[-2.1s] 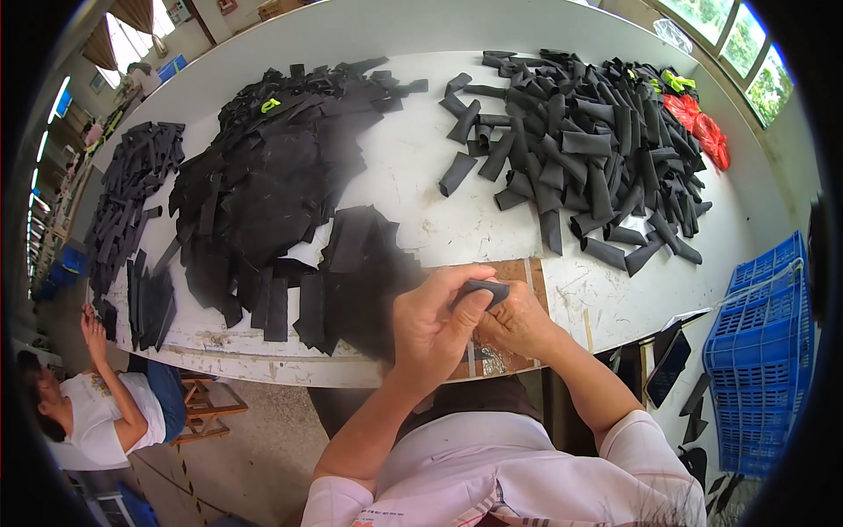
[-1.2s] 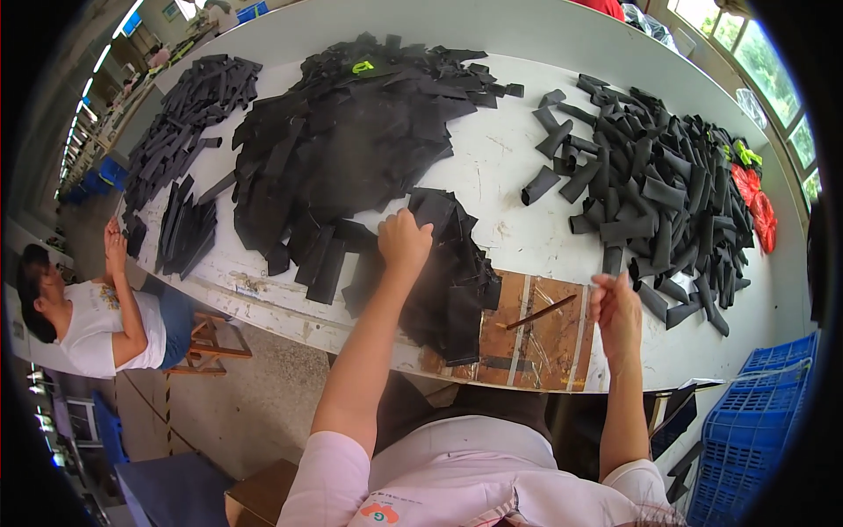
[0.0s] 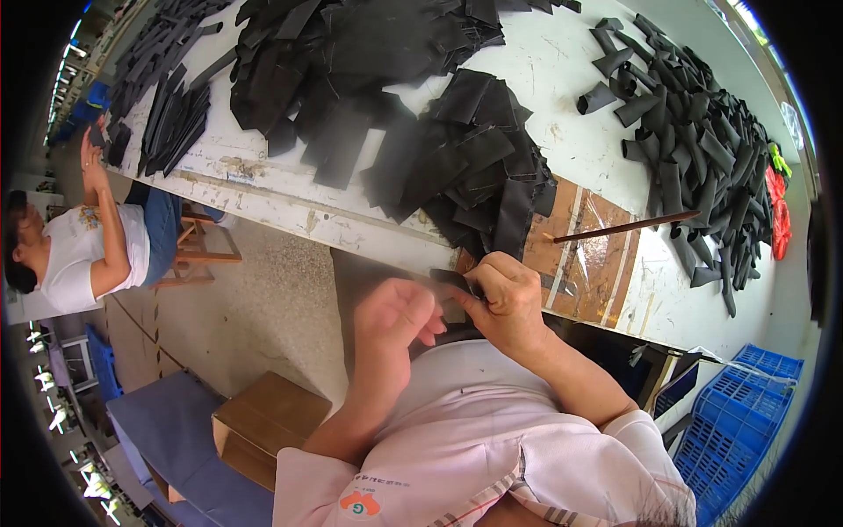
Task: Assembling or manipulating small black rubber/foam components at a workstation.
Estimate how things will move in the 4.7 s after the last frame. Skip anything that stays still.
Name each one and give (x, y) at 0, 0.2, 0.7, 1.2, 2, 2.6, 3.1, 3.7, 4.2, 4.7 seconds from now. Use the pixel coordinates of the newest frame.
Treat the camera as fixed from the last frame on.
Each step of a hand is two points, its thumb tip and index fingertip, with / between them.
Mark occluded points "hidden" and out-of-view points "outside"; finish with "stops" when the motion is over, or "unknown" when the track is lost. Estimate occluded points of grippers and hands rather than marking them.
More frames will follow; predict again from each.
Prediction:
black fabric sleeve: (450, 283) (451, 289) (446, 293) (441, 291) (431, 295) (443, 306) (477, 326) (547, 331) (636, 212) (617, 211)
left hand: (420, 294)/(431, 297) (415, 292)/(428, 302) (418, 301)/(423, 297) (435, 312)/(431, 309) (413, 327)/(410, 278) (421, 312)/(419, 295) (463, 350)/(465, 297) (542, 311)/(529, 291) (615, 181)/(627, 167) (584, 167)/(602, 159)
right hand: (459, 293)/(473, 285) (467, 296)/(473, 291) (462, 310)/(462, 304) (436, 335)/(442, 303) (446, 318)/(442, 307) (451, 310)/(450, 319) (489, 322)/(490, 325) (559, 304)/(554, 311) (661, 198)/(642, 223) (648, 194)/(631, 217)

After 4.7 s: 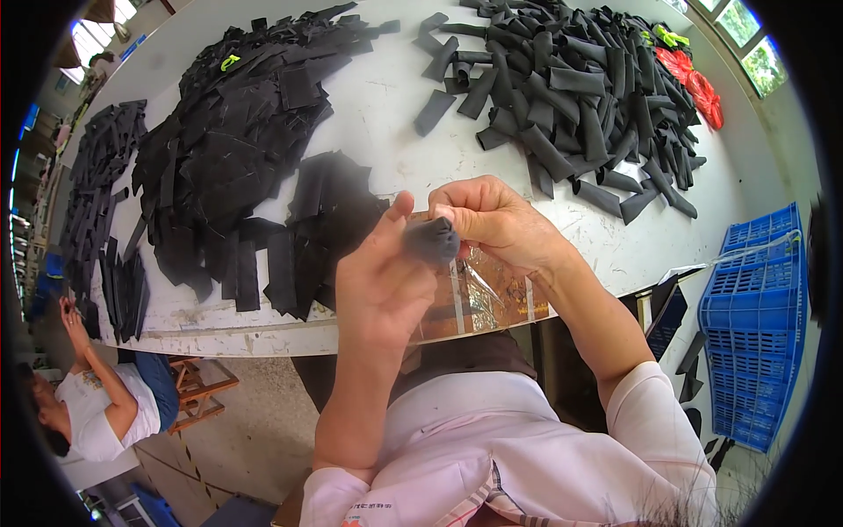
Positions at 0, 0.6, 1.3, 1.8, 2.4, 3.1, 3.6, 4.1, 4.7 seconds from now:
black fabric sleeve: (432, 240) (456, 243) (448, 248) (439, 239) (472, 245) (463, 236) (434, 245) (439, 243) (444, 236)
left hand: (384, 219)/(401, 197) (435, 245)/(424, 213) (420, 231)/(399, 202) (427, 255)/(424, 245) (480, 249)/(476, 233) (466, 231)/(479, 217) (386, 238)/(402, 228) (392, 225)/(410, 225) (391, 223)/(400, 216)
right hand: (446, 209)/(451, 236) (442, 215)/(445, 237) (438, 221)/(439, 244) (441, 270)/(467, 252) (448, 269)/(452, 260) (447, 273)/(445, 258) (438, 273)/(460, 262) (445, 272)/(455, 258) (446, 264)/(461, 255)

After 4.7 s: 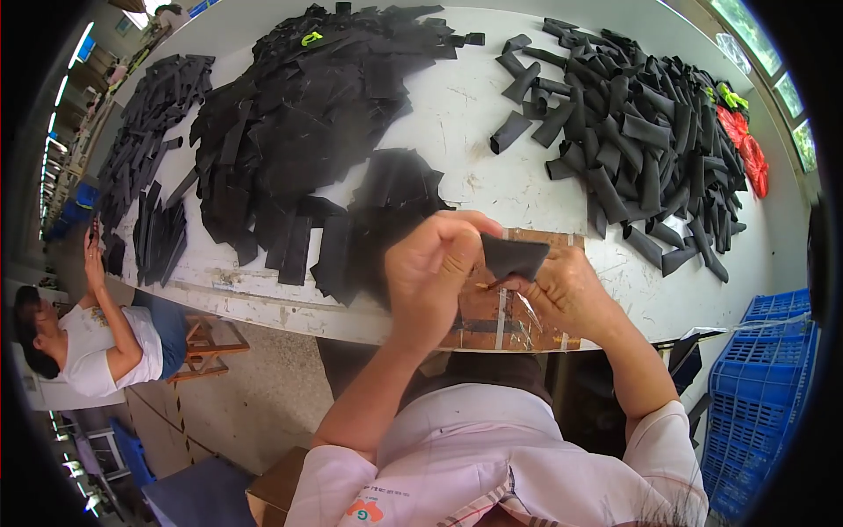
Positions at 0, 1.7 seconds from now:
left hand: (470, 234)/(478, 230) (372, 374)/(376, 366)
right hand: (507, 283)/(519, 277) (416, 385)/(426, 366)

